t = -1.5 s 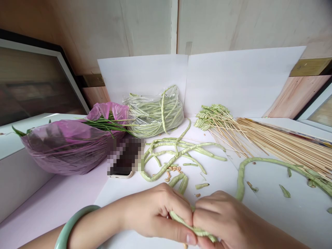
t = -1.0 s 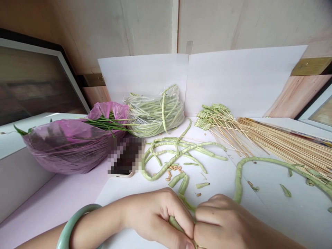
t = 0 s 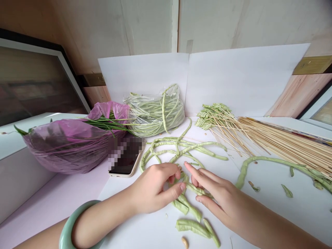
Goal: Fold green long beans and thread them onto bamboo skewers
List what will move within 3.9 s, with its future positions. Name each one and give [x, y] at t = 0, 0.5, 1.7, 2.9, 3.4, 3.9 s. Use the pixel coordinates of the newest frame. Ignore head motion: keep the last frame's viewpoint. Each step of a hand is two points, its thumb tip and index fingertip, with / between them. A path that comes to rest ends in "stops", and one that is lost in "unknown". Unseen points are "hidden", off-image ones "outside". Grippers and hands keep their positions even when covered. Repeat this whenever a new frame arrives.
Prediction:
green long bean: [257, 158] [256, 159] [241, 161] [249, 160] [246, 162] [246, 162]
left hand: [184, 187]/[180, 187] [188, 190]/[183, 194] outside/[159, 231] [195, 210]/[184, 206] [200, 223]/[180, 227] unknown
right hand: [203, 192]/[183, 167] [195, 196]/[193, 194] [205, 228]/outside [196, 195]/[194, 200] [191, 211]/[204, 224] [204, 225]/outside

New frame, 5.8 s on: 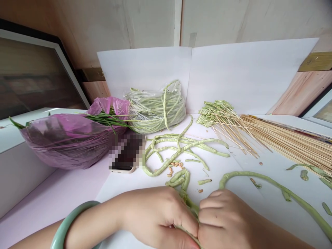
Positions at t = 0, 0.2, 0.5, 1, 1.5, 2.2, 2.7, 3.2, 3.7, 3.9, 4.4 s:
green long bean: [249, 174] [249, 171] [262, 173] [262, 176] [263, 180] [247, 172] [271, 179] [268, 188] [261, 191] [257, 186] [247, 186]
left hand: outside outside/[167, 244] [192, 203]/[183, 193] [196, 192]/[185, 185] [189, 182]/[179, 190] outside [191, 198]/[182, 191] [196, 206]/[185, 184] [192, 190]/[181, 198] [197, 199]/[179, 195] outside
right hand: [197, 229]/outside [211, 227]/outside [208, 191]/[211, 198] [202, 183]/[185, 170] [194, 184]/[199, 197] [199, 230]/[217, 247] [212, 191]/[210, 195] [206, 189]/[182, 170] [196, 186]/[198, 196] [195, 184]/[200, 202] [202, 220]/[212, 240]

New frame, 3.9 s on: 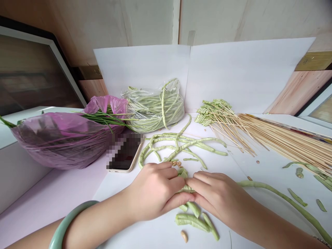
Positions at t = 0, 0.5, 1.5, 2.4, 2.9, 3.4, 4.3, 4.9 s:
green long bean: [254, 184] [244, 185] [247, 187] [255, 183] [250, 193] [242, 185] [267, 183] [196, 181]
left hand: [194, 198]/[176, 194] [202, 248]/outside outside [186, 176]/[181, 172] [189, 186]/[184, 191] [196, 196]/[181, 197] [190, 204]/[178, 206] [193, 198]/[179, 182]
right hand: [193, 183]/[197, 201] [199, 218]/[209, 239] [197, 242]/[224, 248] [206, 184]/[180, 166] [190, 186]/[183, 159] [195, 185]/[197, 203] [214, 187]/[214, 196] [207, 186]/[183, 169]

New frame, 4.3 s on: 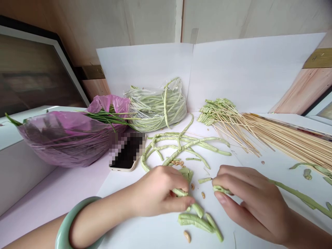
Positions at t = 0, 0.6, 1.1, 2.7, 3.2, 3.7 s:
green long bean: [275, 184] [199, 181] [209, 188] [246, 207] [237, 213] [198, 182]
left hand: [194, 204]/[181, 206] [196, 198]/[182, 181] [197, 193]/[191, 195] outside [193, 197]/[186, 199] [195, 196]/[184, 179]
right hand: [219, 188]/[219, 197] [211, 186]/[186, 169] [198, 186]/[196, 186] unknown

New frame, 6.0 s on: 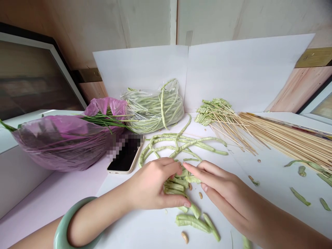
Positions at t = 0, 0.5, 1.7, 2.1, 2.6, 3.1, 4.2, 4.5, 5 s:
green long bean: [196, 180] [203, 194] [205, 239] [216, 188] [208, 195] [200, 193] [202, 239] [199, 181] [193, 179]
left hand: [192, 208]/[182, 181] [198, 212]/[187, 193] outside/[165, 248] [188, 194]/[178, 189] [201, 219]/[180, 185] [193, 197]/[180, 204] unknown
right hand: [208, 185]/[182, 165] [193, 189]/[182, 181] [198, 234]/outside [196, 182]/[199, 188] [195, 190]/[177, 184] [191, 189]/[193, 196] [197, 241]/outside [195, 182]/[206, 203] [193, 179]/[182, 186]

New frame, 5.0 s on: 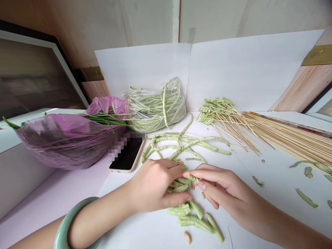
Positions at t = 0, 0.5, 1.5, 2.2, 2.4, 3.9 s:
green long bean: [196, 179] [203, 193] [205, 206] [212, 197] [208, 185] hidden
left hand: [192, 196]/[179, 184] [202, 207]/[183, 198] [200, 221]/[186, 227] [182, 199]/[168, 203] [184, 191]/[181, 190] outside
right hand: [197, 179]/[185, 186] [198, 194]/[193, 179] [203, 206]/[208, 214] [203, 196]/[212, 210] [198, 184]/[195, 190] outside

